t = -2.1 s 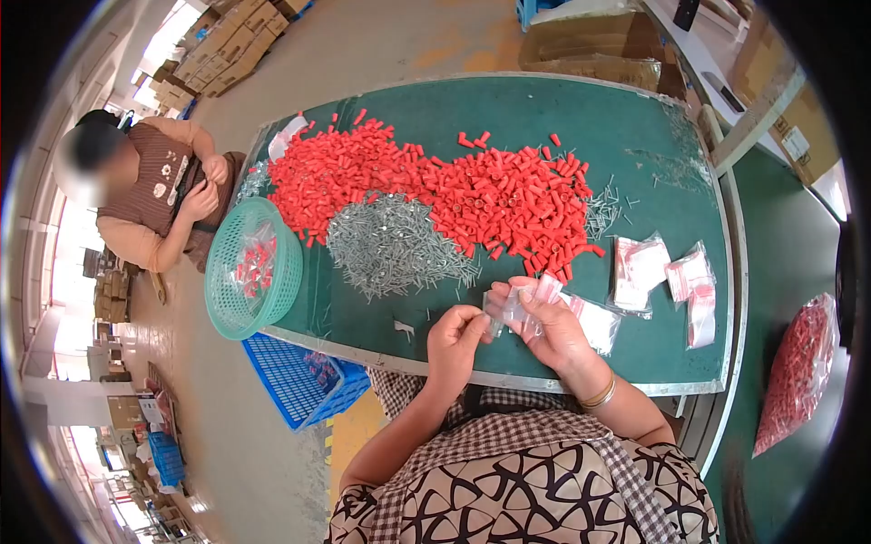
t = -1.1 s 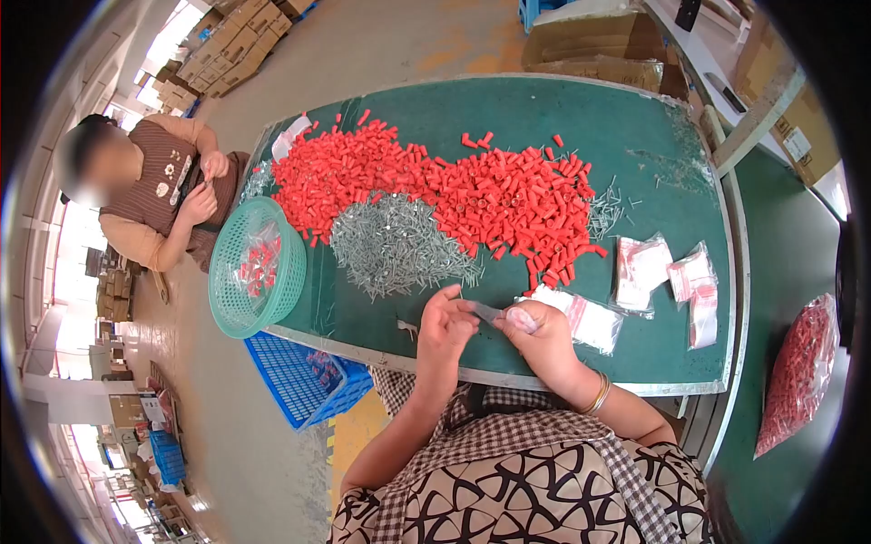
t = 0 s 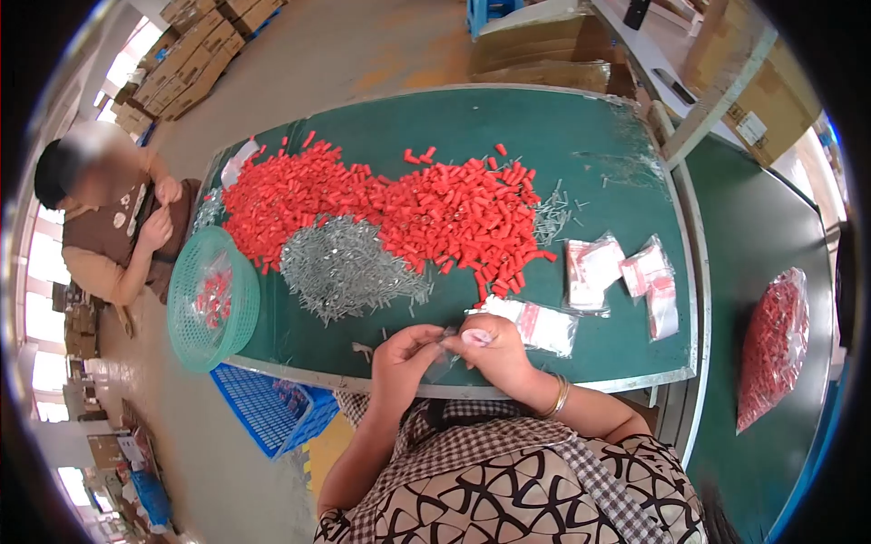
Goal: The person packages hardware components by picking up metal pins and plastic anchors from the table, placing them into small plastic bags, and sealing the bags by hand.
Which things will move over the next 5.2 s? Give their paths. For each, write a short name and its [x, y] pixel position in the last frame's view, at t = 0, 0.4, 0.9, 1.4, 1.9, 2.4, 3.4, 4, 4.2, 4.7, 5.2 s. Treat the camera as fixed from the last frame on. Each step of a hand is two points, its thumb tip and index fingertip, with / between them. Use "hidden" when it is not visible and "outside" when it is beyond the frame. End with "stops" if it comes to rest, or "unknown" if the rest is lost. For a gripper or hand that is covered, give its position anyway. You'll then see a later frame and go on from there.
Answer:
bundle of small zip bags: [476, 337] [481, 326] [470, 343] [468, 343] [461, 355] [462, 356] [469, 348] [472, 341] stops
small clear zip bag: [446, 348] [437, 341] [439, 328] [448, 318] [438, 336] [441, 351] [447, 348] [449, 342] stops
left hand: [436, 346]/[438, 329] [427, 340]/[424, 326] [434, 342]/[431, 335] [437, 339]/[438, 337] [428, 342]/[425, 340] [415, 346]/[416, 344] [380, 344]/[379, 340] [403, 327]/[401, 324] [408, 329]/[406, 325] [431, 332]/[430, 320] [432, 286]/[429, 277]
right hand: [448, 344]/[455, 346] [451, 335]/[448, 340] [450, 345]/[452, 338] [450, 345]/[456, 340] [448, 356]/[438, 323] [444, 379]/[431, 336] [446, 378]/[436, 332] [448, 368]/[439, 323] [448, 367]/[440, 322] [446, 360]/[441, 313] [446, 366]/[440, 320]

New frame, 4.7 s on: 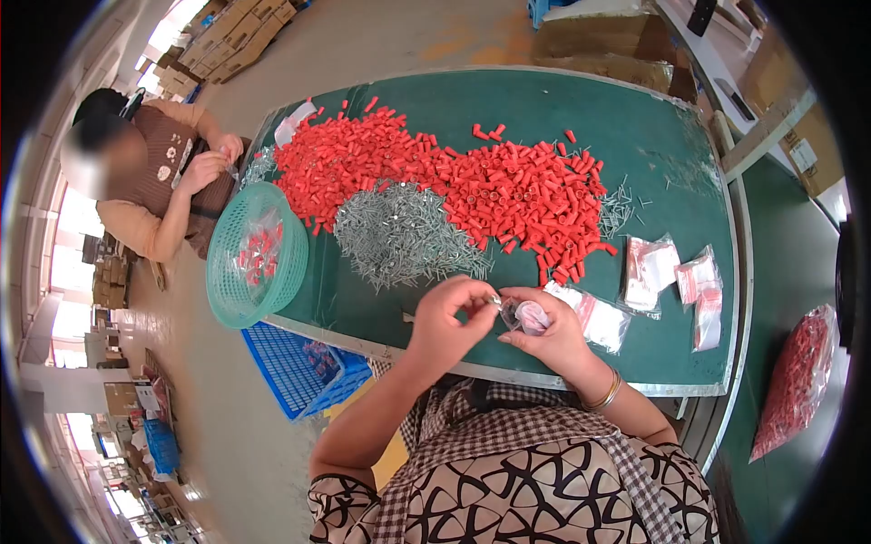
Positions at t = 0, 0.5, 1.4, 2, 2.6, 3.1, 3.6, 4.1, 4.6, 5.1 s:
bundle of small zip bags: [532, 317] [531, 321] [546, 306] [547, 300] [538, 306] [540, 312] [577, 290] [545, 302] [534, 311] [515, 302]
small clear zip bag: [510, 313] [508, 317] [525, 301] [528, 293] [519, 296] [519, 311] [530, 308] [520, 297] [518, 291] [494, 325]
red plastic anchors: hidden hidden hidden [506, 259] hidden hidden [515, 313] [517, 298] [518, 289] [502, 304]
left hand: [494, 311]/[495, 298] [497, 264]/[494, 254] [498, 258]/[500, 244] [499, 269]/[495, 259] [501, 323]/[509, 311] [520, 327]/[519, 309] [501, 334]/[497, 314] [499, 318]/[496, 308] [510, 315]/[508, 293] [483, 337]/[487, 317]
right hand: [503, 341]/[504, 293] [502, 347]/[502, 300] [514, 327]/[521, 284] [517, 318]/[527, 278] [509, 321]/[517, 283] [516, 321]/[521, 281] [547, 284]/[545, 272] [528, 308]/[533, 286] [539, 318]/[539, 302] [508, 332]/[516, 315]

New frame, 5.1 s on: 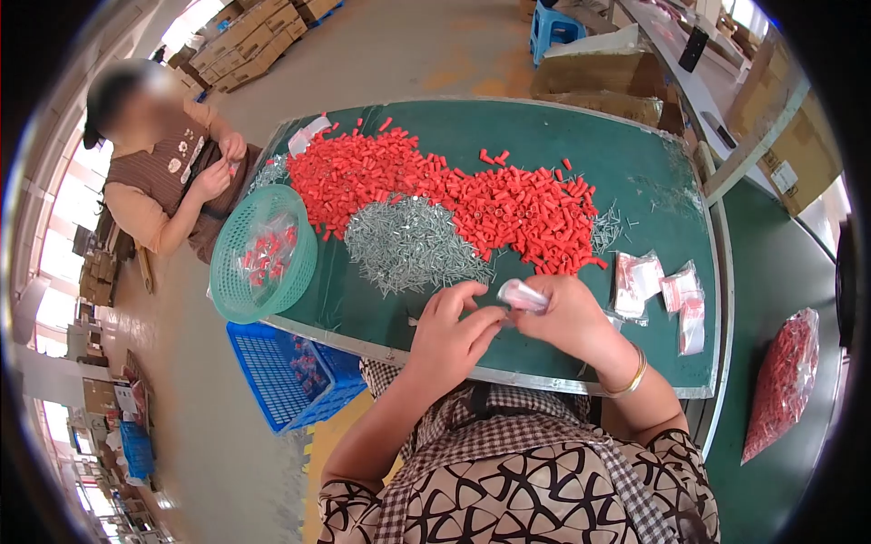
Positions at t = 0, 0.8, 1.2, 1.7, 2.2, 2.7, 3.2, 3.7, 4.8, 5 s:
bundle of small zip bags: [523, 296] [517, 306] [512, 309] [519, 303] [507, 301] [493, 314] [510, 302] [512, 301] [512, 294] [509, 292]
small clear zip bag: [504, 317] [482, 321] [485, 320] [477, 316] [376, 285] hidden hidden hidden hidden hidden
small clear zip bag: hidden hidden hidden hidden hidden hidden hidden [497, 316] [461, 294] [460, 295]
red plastic anchors: [506, 305] [479, 327] [482, 327] [481, 320] [385, 285] hidden hidden hidden hidden hidden
left hand: [492, 329]/[498, 308] [466, 326]/[464, 318] [475, 317]/[473, 312] [458, 323]/[454, 321] [353, 287]/[357, 293] [475, 316]/[477, 304] [492, 326]/[489, 313] [484, 310]/[484, 313] [439, 299]/[445, 300] [442, 300]/[446, 301]
right hand: [517, 322]/[522, 309] [490, 317]/[487, 311] [490, 319]/[489, 312] [492, 310]/[497, 314] [478, 316]/[473, 311] [469, 333]/[469, 330] [506, 278]/[493, 283] [503, 288]/[494, 281] [490, 308]/[494, 303] [491, 302]/[483, 299]

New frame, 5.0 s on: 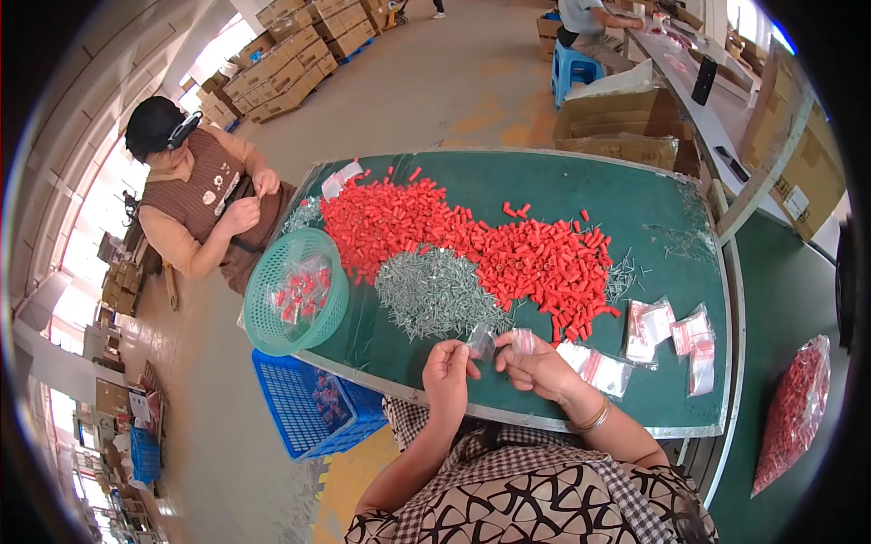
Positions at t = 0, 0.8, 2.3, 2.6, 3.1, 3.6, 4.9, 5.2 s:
bundle of small zip bags: [524, 341] [527, 348] [526, 347] [527, 348] [527, 349] [517, 364] [521, 352] [533, 348]
small clear zip bag: [480, 343] [490, 359] [493, 356] [495, 357] [491, 364] [493, 351] [501, 338] [507, 332]
left hand: [464, 347]/[467, 348] [481, 357]/[482, 350] [483, 356]/[483, 351] [489, 357]/[491, 352] [488, 360]/[489, 356] [494, 358]/[489, 356] [493, 354]/[491, 353] [492, 350]/[492, 348]
right hand: [507, 350]/[501, 347] [504, 353]/[500, 357] [502, 357]/[498, 359] [500, 361]/[502, 362] [501, 364]/[502, 365] [505, 368]/[504, 366] [510, 361]/[515, 359] [515, 356]/[524, 355]

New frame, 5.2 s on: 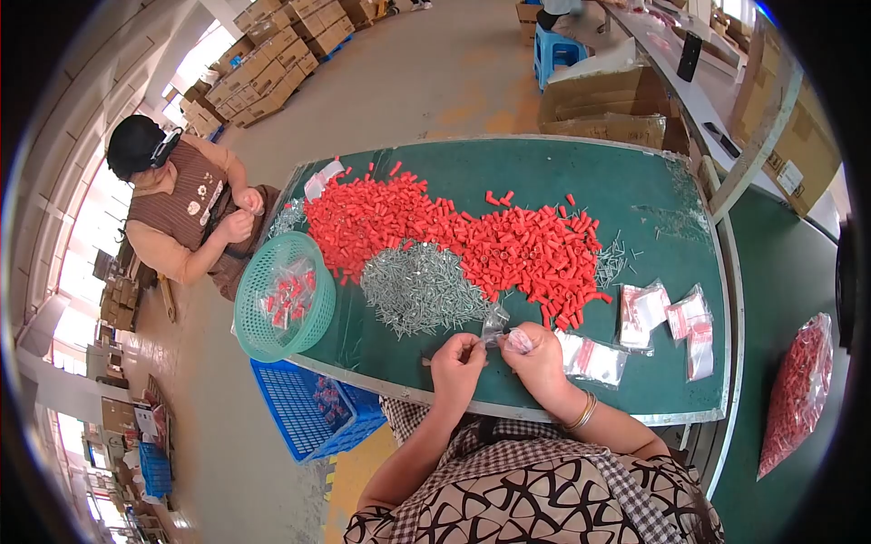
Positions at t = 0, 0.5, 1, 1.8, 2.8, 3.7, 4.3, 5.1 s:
bundle of small zip bags: [521, 340] [516, 343] [496, 377] [504, 362] [501, 362] [510, 352] stops
small clear zip bag: [494, 325] [496, 328] [478, 370] [484, 364] [483, 361] [491, 351] stops
pinch of metal pins: hidden hidden hidden hidden hidden [435, 325] [485, 353] hidden
left hand: [480, 344]/[480, 342] [484, 339]/[475, 325] [476, 375]/[474, 325] [482, 378]/[488, 366] [424, 316]/[417, 310] [427, 324]/[434, 320] [482, 353]/[484, 343] [463, 327]/[465, 316]
right hand: [503, 350]/[512, 348] [503, 348]/[515, 346] [485, 394]/[474, 353] [482, 384]/[482, 353] [482, 386]/[480, 353] [485, 375]/[485, 340] stops

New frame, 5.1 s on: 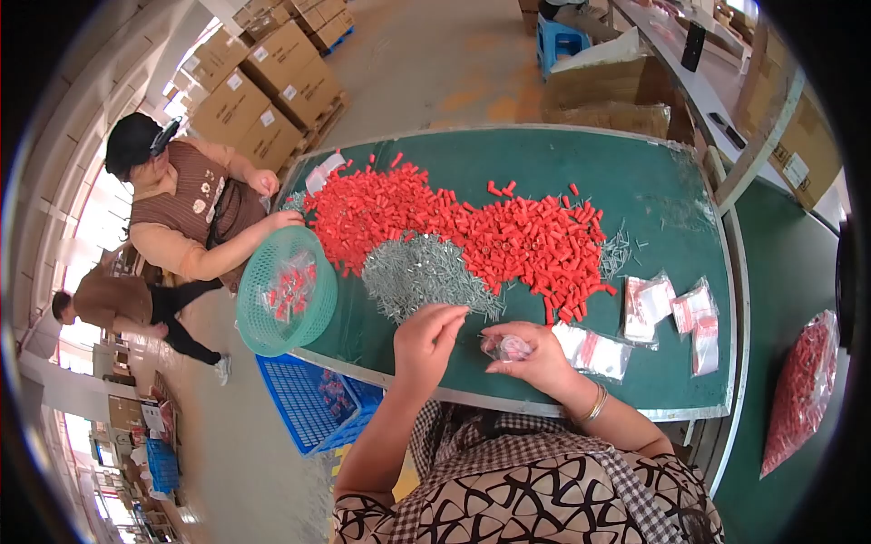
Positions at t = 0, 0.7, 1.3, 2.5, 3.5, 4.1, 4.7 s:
bundle of small zip bags: [513, 348] [530, 335] [543, 320] [523, 337] [532, 326] [540, 319] [526, 343]
small clear zip bag: [493, 344] [506, 335] [519, 321] [503, 332] [511, 322] [519, 313] [506, 334]
left hand: [462, 320]/[465, 308] [464, 350]/[463, 346] [445, 328]/[441, 326] [509, 267]/[515, 251] [488, 258]/[489, 248] [499, 270]/[499, 257] [517, 354]/[514, 333]
right hand: [490, 373]/[487, 336] [498, 360]/[497, 322] [509, 345]/[510, 307] [497, 358]/[498, 321] [502, 349]/[503, 311] [510, 342]/[513, 303] [504, 350]/[504, 311]

